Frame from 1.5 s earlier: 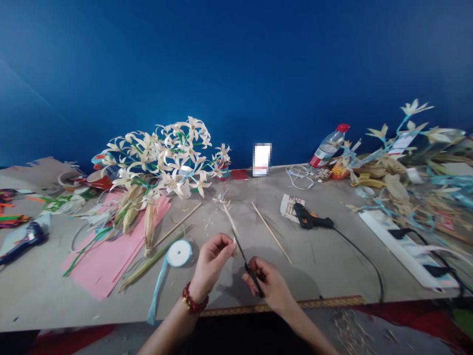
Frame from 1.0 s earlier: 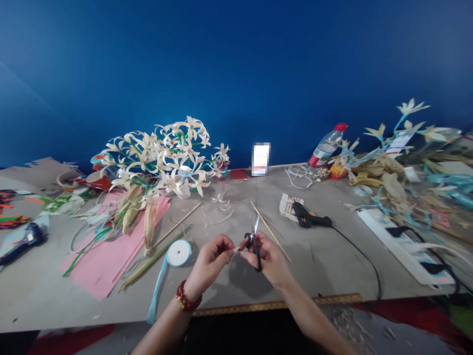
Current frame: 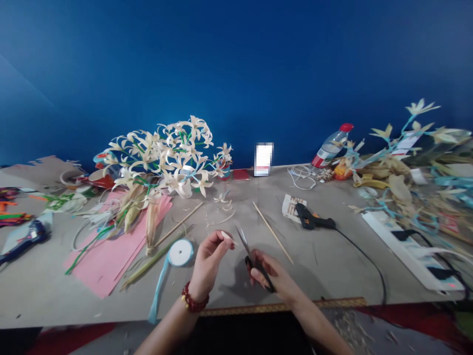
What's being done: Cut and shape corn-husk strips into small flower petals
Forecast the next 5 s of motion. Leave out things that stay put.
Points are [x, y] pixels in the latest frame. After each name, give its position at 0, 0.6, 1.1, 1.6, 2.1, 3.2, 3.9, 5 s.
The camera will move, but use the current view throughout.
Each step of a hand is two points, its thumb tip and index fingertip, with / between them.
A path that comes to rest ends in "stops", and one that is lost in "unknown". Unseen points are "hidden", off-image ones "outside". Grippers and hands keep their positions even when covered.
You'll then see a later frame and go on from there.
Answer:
black-handled scissors: [251, 259] [247, 265] [249, 266] [252, 265] [258, 257] [250, 266] [255, 259] [257, 237]
small pale corn-husk petal: [228, 238] [228, 238] [229, 237] [229, 237] [235, 242] [236, 248] [237, 252] [241, 257]
left hand: [229, 239]/[229, 245] [231, 239]/[230, 245] [231, 239]/[231, 245] [234, 239]/[232, 247] [236, 244]/[238, 252] [239, 248]/[237, 260] [239, 251]/[237, 263] [236, 258]/[237, 263]
right hand: [251, 268]/[252, 268] [245, 275]/[254, 274] [246, 275]/[256, 276] [248, 274]/[262, 276] [252, 268]/[265, 269] [246, 277]/[259, 277] [248, 270]/[261, 270] [246, 255]/[250, 244]

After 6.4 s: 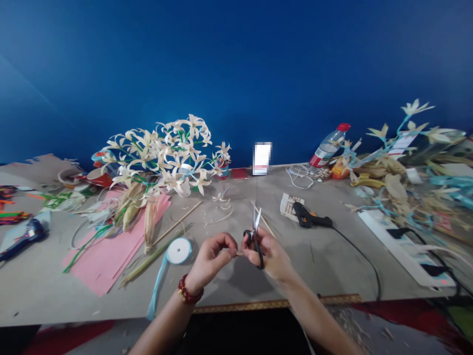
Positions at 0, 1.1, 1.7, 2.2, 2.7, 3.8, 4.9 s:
black-handled scissors: [254, 236] [247, 264] [247, 263] [247, 263] [253, 252] [238, 251] [238, 251]
small pale corn-husk petal: [239, 253] [231, 238] [229, 238] [228, 237] [227, 239] [235, 246] [240, 225]
left hand: [235, 248]/[234, 254] [232, 241]/[232, 247] [232, 242]/[230, 245] [232, 241]/[230, 245] [230, 240]/[228, 245] [235, 247]/[236, 244] [223, 224]/[227, 229]
right hand: [241, 252]/[247, 242] [247, 277]/[252, 273] [245, 275]/[253, 273] [244, 275]/[253, 273] [246, 260]/[261, 263] [239, 239]/[241, 244] [245, 224]/[248, 229]

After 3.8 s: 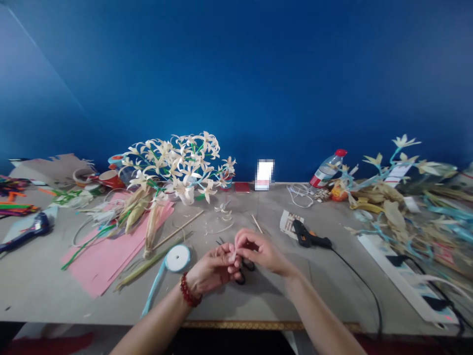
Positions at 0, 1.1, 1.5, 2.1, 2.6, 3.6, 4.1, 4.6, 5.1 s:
small pale corn-husk petal: [234, 255] [240, 236] [236, 241] [235, 239] [236, 240] [244, 231] [238, 239] stops
left hand: [235, 257]/[235, 254] [224, 235]/[227, 240] [230, 241]/[231, 246] [225, 238]/[227, 244] [229, 240]/[230, 246] stops
right hand: [239, 249]/[240, 254] [245, 236]/[247, 241] [240, 240]/[243, 246] [242, 238]/[243, 243] [240, 239]/[240, 244] [246, 233]/[245, 237] stops

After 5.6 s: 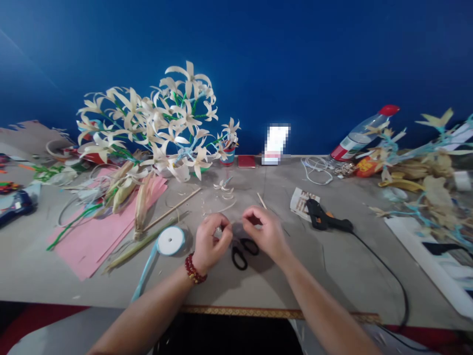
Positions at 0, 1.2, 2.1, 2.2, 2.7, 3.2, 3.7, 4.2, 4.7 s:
right hand: [244, 219]/[244, 223] [251, 216]/[247, 217] [247, 220]/[245, 224] [252, 215]/[249, 219] [254, 214]/[252, 218] [245, 223]/[244, 220] [240, 226]/[239, 233] [248, 222]/[248, 228] [247, 223]/[244, 230]

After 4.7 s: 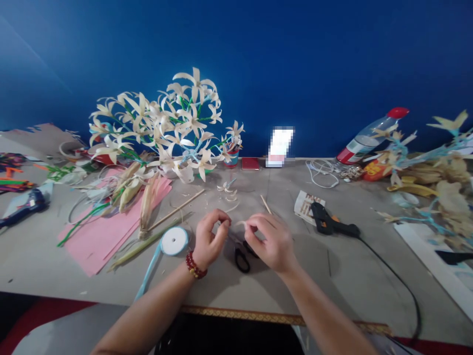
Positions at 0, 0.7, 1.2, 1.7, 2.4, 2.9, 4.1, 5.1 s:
small pale corn-husk petal: [240, 224] [238, 224] [248, 220] [243, 229] [243, 235] [257, 234] [244, 239] [245, 240]
left hand: [228, 222]/[231, 227] [230, 228]/[232, 231] [224, 223]/[228, 230] [237, 231]/[241, 230] [241, 236]/[239, 237] [238, 239]/[237, 243] [239, 236]/[238, 239] [239, 238]/[236, 243]
right hand: [250, 225]/[247, 232] [248, 228]/[245, 232] [255, 224]/[253, 229] [249, 220]/[251, 232] [244, 233]/[248, 236] [257, 231]/[261, 234] [245, 238]/[248, 242] [249, 236]/[254, 241]

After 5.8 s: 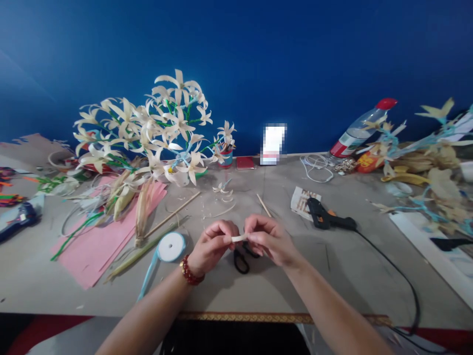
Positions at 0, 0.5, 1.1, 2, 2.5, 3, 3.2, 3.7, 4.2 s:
small pale corn-husk petal: [239, 239] [238, 242] [234, 236] [244, 230] [245, 214] [232, 195] [233, 197] [221, 184] [220, 183]
left hand: [231, 237]/[228, 242] [233, 240]/[231, 245] [228, 237]/[232, 240] [224, 229]/[232, 232] [231, 229]/[230, 235] [250, 254]/[248, 260] [252, 257]/[250, 263] stops
right hand: [248, 235]/[250, 237] [242, 240]/[249, 245] [240, 234]/[245, 241] [250, 225]/[256, 231] [250, 213]/[252, 220] [236, 196]/[234, 201] [239, 195]/[236, 200] [225, 184]/[224, 186] [222, 180]/[222, 182]

